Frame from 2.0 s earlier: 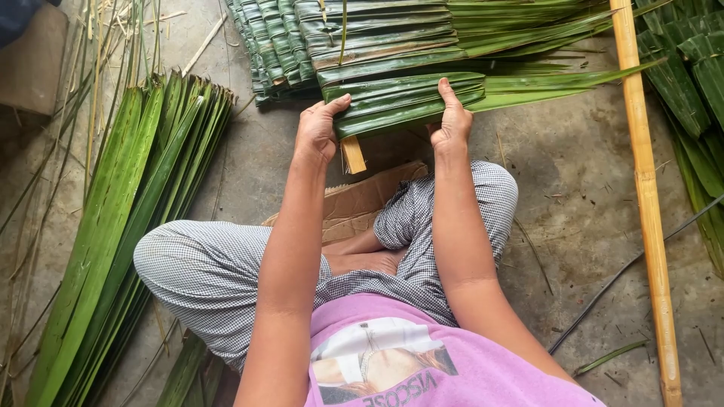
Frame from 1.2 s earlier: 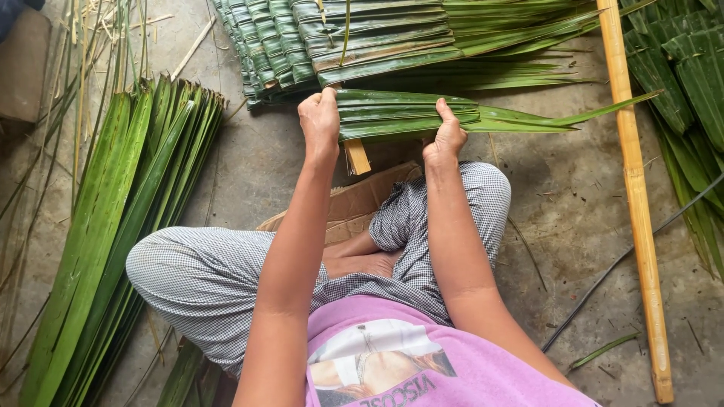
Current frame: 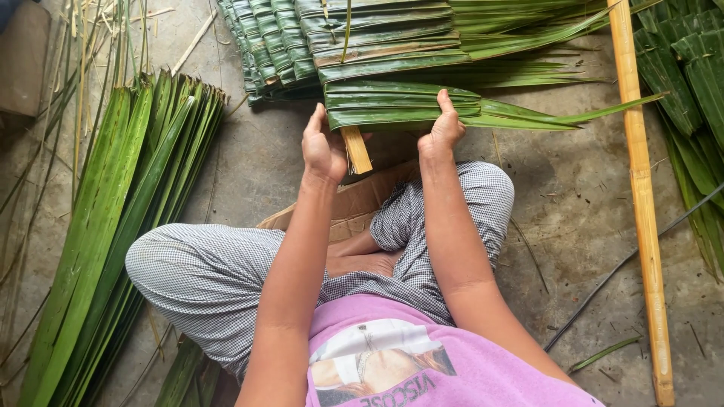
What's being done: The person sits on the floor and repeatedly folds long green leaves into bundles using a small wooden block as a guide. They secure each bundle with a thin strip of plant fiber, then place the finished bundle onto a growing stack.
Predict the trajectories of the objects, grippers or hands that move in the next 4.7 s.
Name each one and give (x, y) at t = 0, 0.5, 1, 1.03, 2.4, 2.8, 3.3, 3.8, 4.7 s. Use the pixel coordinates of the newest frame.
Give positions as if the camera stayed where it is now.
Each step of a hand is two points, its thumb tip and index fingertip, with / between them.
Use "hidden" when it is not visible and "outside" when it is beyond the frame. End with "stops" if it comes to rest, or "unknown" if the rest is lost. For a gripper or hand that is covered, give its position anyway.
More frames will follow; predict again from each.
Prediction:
stitched leaf panel on bamboo slat: (387, 43) (386, 54) (386, 55) (386, 55) (383, 54) (384, 56) (383, 50) (379, 43) (383, 14)
folded green palm leaves: (405, 104) (405, 99) (405, 98) (405, 98) (403, 93) (403, 91) (402, 89) (400, 86) (410, 81)
left hand: (320, 102)/(338, 108) (321, 119)/(342, 124) (327, 126)/(346, 124) (327, 125)/(346, 124) (323, 123)/(347, 128) (313, 119)/(324, 102) (340, 64)/(340, 73) (343, 67)/(321, 83) (344, 66)/(339, 76)
right hand: (443, 95)/(445, 105) (445, 89)/(446, 98) (440, 80)/(448, 102) (440, 79)/(448, 102) (439, 71)/(448, 100) (439, 68)/(450, 98) (436, 67)/(435, 84) (432, 64)/(432, 73) (381, 78)/(382, 92)

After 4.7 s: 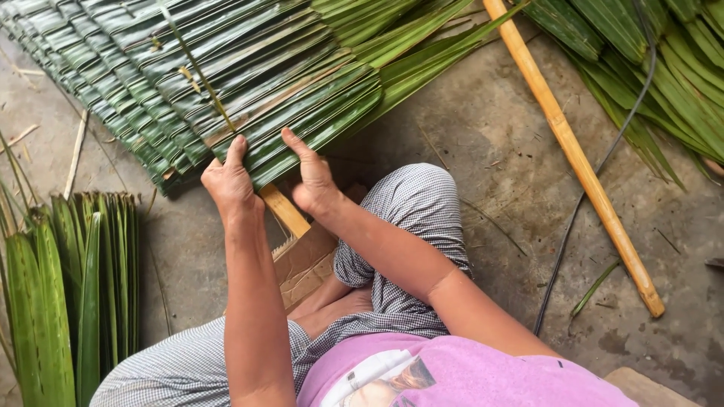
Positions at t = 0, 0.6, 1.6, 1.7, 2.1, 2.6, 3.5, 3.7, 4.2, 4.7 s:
stitched leaf panel on bamboo slat: (258, 70) (262, 60) (269, 60) (267, 61) (265, 63) (269, 78) (276, 84) (276, 84) (271, 89) (275, 92)
thin plant fiber strip: (199, 72) (199, 72) (199, 72) (199, 72) (199, 72) (199, 72) (199, 82) (200, 82) (198, 108) (213, 127)
left hand: (241, 136)/(241, 146) (246, 133)/(243, 144) (248, 136)/(245, 148) (247, 136)/(245, 148) (242, 139)/(240, 150) (243, 139)/(242, 152) (173, 47)/(181, 44) (174, 48)/(182, 48) (217, 129)/(212, 129) (236, 144)/(238, 140)
right hand: (285, 132)/(295, 138) (271, 130)/(279, 139) (276, 136)/(270, 147) (278, 137)/(271, 146) (277, 139)/(276, 150) (272, 145)/(274, 153) (273, 149)/(272, 153) (273, 150)/(272, 149) (265, 146)/(264, 148) (267, 149)/(268, 147)

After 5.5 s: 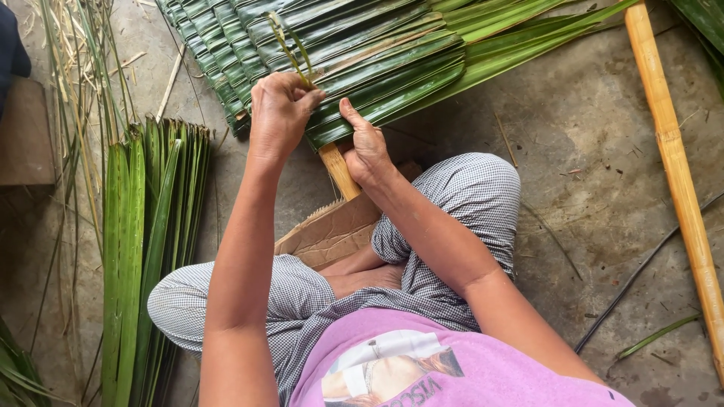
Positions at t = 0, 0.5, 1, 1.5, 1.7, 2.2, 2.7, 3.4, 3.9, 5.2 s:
stitched leaf panel on bamboo slat: (362, 47) (367, 48) (365, 52) (364, 46) (364, 47) (367, 50) (367, 49) (364, 52) (370, 50) (338, 74)
folded green palm leaves: (387, 92) (391, 87) (391, 88) (392, 83) (391, 83) (394, 85) (394, 85) (391, 88) (398, 89) (371, 110)
thin plant fiber strip: (294, 54) (301, 52) (305, 55) (309, 62) (313, 67) (315, 74) (316, 73) (318, 78) (316, 79) (326, 146)
left hand: (328, 91)/(320, 97) (272, 101)/(278, 102) (331, 125)/(332, 125) (290, 142)/(299, 121) (315, 128)/(312, 117) (332, 127)/(334, 124) (351, 129)/(341, 131) (353, 129)/(342, 130) (298, 129)/(303, 118) (355, 154)/(360, 148)
right hand: (340, 103)/(341, 101) (345, 94)/(344, 102) (343, 94)/(347, 101) (347, 89)/(351, 97) (346, 91)/(350, 98) (349, 91)/(352, 99) (349, 92)/(352, 100) (348, 90)/(355, 101) (356, 94)/(361, 105) (334, 103)/(308, 122)

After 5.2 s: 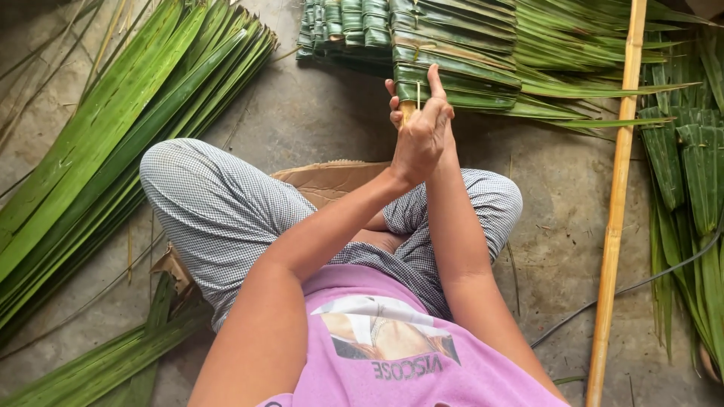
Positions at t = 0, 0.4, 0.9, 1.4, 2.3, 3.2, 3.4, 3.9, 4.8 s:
stitched leaf panel on bamboo slat: (455, 47) (453, 50) (451, 53) (449, 55) (456, 56) (450, 29) (459, 41) (463, 42) (462, 53)
folded green palm leaves: (462, 90) (459, 91) (457, 91) (456, 92) (454, 91) (490, 85) (463, 88) stops
thin plant fiber strip: (419, 96) (416, 126) (418, 142) (417, 143) (430, 131) (506, 41) stops
pair of long green palm leaves: (96, 124) (96, 124) (96, 124) (96, 124) (96, 124) (96, 124) (96, 124) (85, 171) (80, 155)
left hand: (447, 111)/(449, 111) (459, 186)/(451, 192) (464, 212)/(452, 222) (457, 215)/(449, 229) (462, 192)/(474, 206) (494, 62)/outside (332, 50)/(328, 30) (137, 125)/(120, 116) (134, 106)/(137, 115)
right hand: (438, 69)/(401, 74) (432, 63)/(394, 73) (428, 60)/(405, 76) (425, 60)/(404, 77) (460, 79)/(458, 91) (471, 115)/(438, 115) (472, 125)/(440, 120) (435, 125)/(428, 124) (428, 126)/(428, 123)

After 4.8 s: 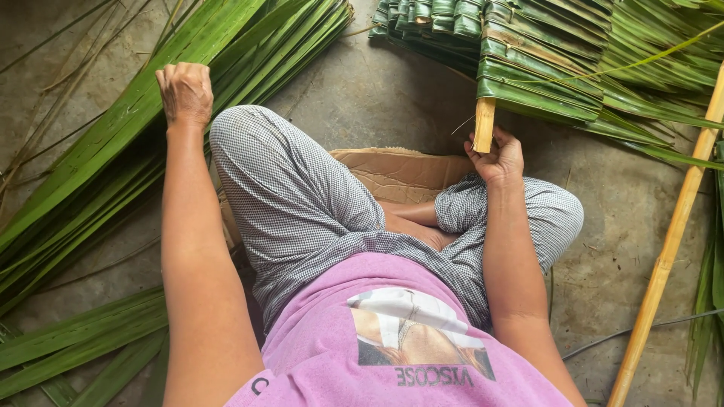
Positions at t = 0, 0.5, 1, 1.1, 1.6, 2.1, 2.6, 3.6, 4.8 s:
stitched leaf panel on bamboo slat: (545, 57) (546, 54) (544, 60) (545, 60) (544, 40) (551, 58) (547, 53) (558, 47) (562, 72)
folded green palm leaves: (537, 98) (539, 98) (537, 98) (537, 98) hidden hidden hidden (542, 70) (543, 101)
pair of long green palm leaves: (141, 107) (143, 102) (125, 94) (126, 86) (488, 107) (460, 88) (494, 101) (503, 101) (492, 109)
left hand: (203, 66)/(203, 76) (193, 80)/(196, 76) outside/(179, 8) outside/(186, 15) (494, 97)/(501, 73) (507, 100)/(521, 84) (503, 140)/(525, 94) (511, 81)/(524, 68) (506, 101)/(521, 75)
right hand: (492, 128)/(492, 125) (491, 128)/(490, 124) (490, 125)/(489, 123) (489, 124)/(489, 124) (482, 127)/(481, 127) (511, 132)/(510, 126) (542, 141)/(541, 141) (523, 122)/(531, 122) (531, 116)/(525, 115)

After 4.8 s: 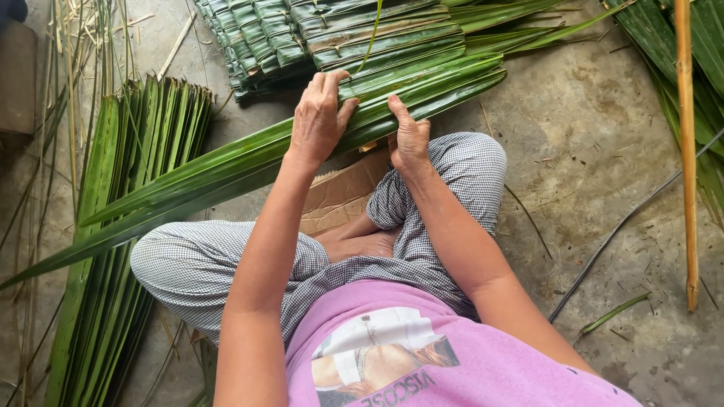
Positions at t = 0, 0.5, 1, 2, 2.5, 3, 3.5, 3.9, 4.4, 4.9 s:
pair of long green palm leaves: (294, 145) (287, 160) (293, 160) (289, 164) (285, 165) (285, 169) (295, 174) (307, 135) (384, 125) (411, 112)
left hand: (354, 100)/(346, 76) (371, 148)/(348, 121) (373, 148)/(353, 119) (342, 133)/(326, 136) (339, 130)/(323, 129) (361, 117)/(333, 137) (369, 120)/(353, 138) (362, 117)/(359, 126) (356, 117)/(356, 121) (345, 120)/(346, 127)
right hand: (389, 97)/(386, 98) (400, 104)/(411, 105) (401, 98)/(404, 103) (383, 104)/(385, 116) (382, 103)/(389, 117) (380, 104)/(386, 118) (380, 112)/(386, 123) (379, 107)/(385, 120) (387, 111)/(370, 129) (483, 73)/(490, 73)

